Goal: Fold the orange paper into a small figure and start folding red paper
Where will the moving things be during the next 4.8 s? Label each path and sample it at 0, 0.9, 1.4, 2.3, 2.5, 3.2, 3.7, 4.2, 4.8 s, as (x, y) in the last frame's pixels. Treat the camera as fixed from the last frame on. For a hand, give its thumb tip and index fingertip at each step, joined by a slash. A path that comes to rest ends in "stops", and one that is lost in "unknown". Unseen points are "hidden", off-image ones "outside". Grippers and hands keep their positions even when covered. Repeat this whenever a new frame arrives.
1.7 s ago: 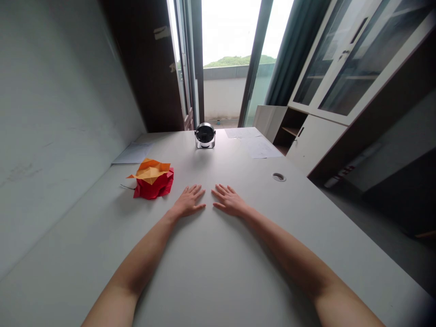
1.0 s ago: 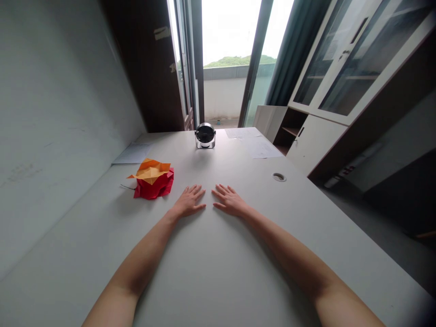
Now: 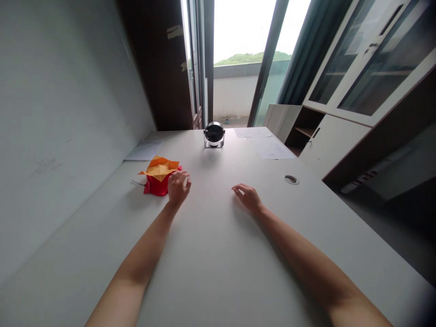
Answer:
orange paper: (161, 167) (206, 179) (213, 194) (213, 195) (214, 196) (216, 195) (220, 195) (216, 193) (215, 192)
left hand: (188, 180)/(190, 176) (205, 193)/(209, 194) (211, 200)/(215, 199) (207, 201)/(208, 188) (207, 200)/(209, 189) (200, 187)/(200, 187) (208, 195)/(211, 186) (213, 204)/(213, 191) (211, 201)/(210, 189)
right hand: (235, 189)/(231, 191) (238, 186)/(234, 188) (226, 195)/(221, 195) (223, 200)/(219, 194) (223, 203)/(220, 189) (230, 191)/(232, 192) (234, 190)/(232, 184) (220, 203)/(218, 192) (220, 203)/(219, 191)

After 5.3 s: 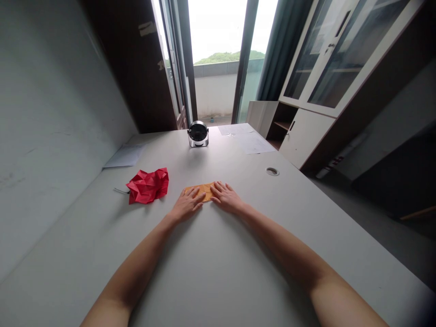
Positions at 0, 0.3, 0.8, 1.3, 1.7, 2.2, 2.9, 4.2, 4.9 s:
orange paper: (205, 192) (205, 191) (208, 191) (208, 193) (202, 192) (202, 193) (204, 202) (201, 200) (210, 205)
left hand: (202, 204)/(206, 195) (204, 208)/(206, 194) (203, 209)/(207, 197) (203, 207)/(206, 197) (200, 201)/(202, 193) (197, 199)/(201, 191) (202, 205)/(207, 196) (196, 198)/(197, 191) (196, 201)/(202, 199)
right hand: (211, 198)/(211, 187) (211, 197)/(210, 186) (220, 188)/(218, 180) unknown

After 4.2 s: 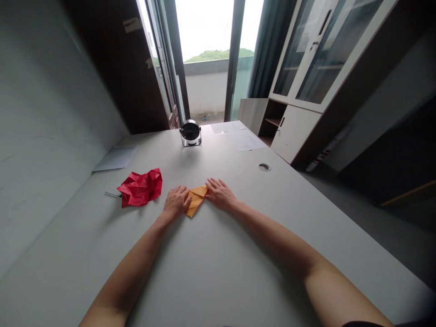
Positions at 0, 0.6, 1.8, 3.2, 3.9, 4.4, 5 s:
orange paper: (196, 199) (205, 203) (205, 195) (194, 201) (196, 206) (198, 210) (189, 194)
left hand: (191, 197)/(192, 190) (191, 200)/(196, 198) (193, 194)/(197, 191) (190, 191)/(194, 195) (193, 194)/(193, 198) (197, 197)/(197, 201) (181, 185)/(181, 189)
right hand: (206, 197)/(205, 185) (210, 194)/(207, 186) (206, 197)/(203, 197) (211, 195)/(204, 195) (205, 196)/(205, 197) (203, 199)/(204, 201) (208, 187)/(208, 192)

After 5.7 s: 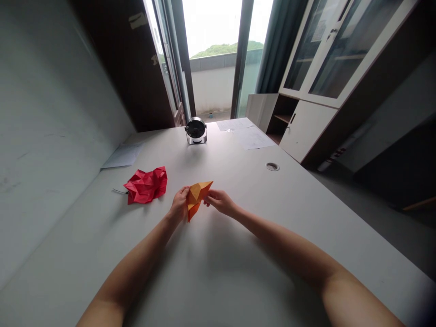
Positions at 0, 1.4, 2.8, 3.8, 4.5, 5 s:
orange paper: (198, 196) (206, 193) (208, 196) (204, 193) (204, 198) (203, 197)
left hand: (191, 186)/(192, 189) (195, 189)/(195, 190) (202, 197)/(204, 187) (195, 194)/(197, 193) (198, 199)/(201, 194) (201, 199)/(204, 191)
right hand: (204, 198)/(202, 199) (210, 192)/(208, 189) (215, 191)/(214, 189) (213, 191)/(214, 194) (211, 197)/(206, 194) (209, 202)/(204, 192)

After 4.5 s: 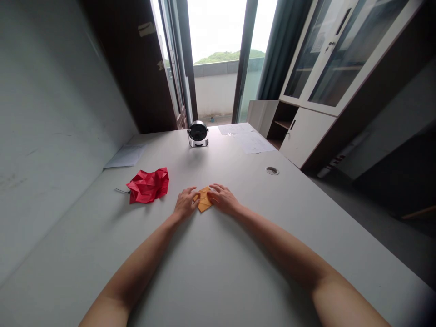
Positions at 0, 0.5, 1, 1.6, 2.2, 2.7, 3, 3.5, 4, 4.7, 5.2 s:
right hand: (211, 199)/(207, 196) (209, 204)/(205, 194) (211, 200)/(208, 198) (211, 196)/(213, 200) (211, 196)/(212, 192) (211, 196)/(214, 195) (210, 198)/(213, 194) (212, 196)/(214, 195) (217, 190)/(217, 192) (216, 193)/(215, 194) (214, 192)/(214, 193)

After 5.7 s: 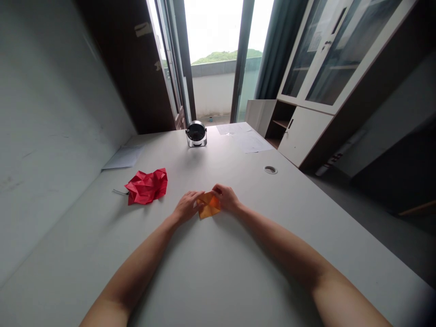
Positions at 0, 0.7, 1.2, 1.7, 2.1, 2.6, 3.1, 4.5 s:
orange paper: (209, 205) (209, 207) (210, 204) (209, 204) (208, 205) (210, 205) (204, 193) (200, 198)
left hand: (202, 204)/(206, 193) (200, 201)/(202, 203) (200, 200)/(202, 203) (199, 199)/(201, 202) (198, 198)/(200, 201) (199, 201)/(201, 204) (195, 193)/(196, 194) (194, 193)/(196, 191)

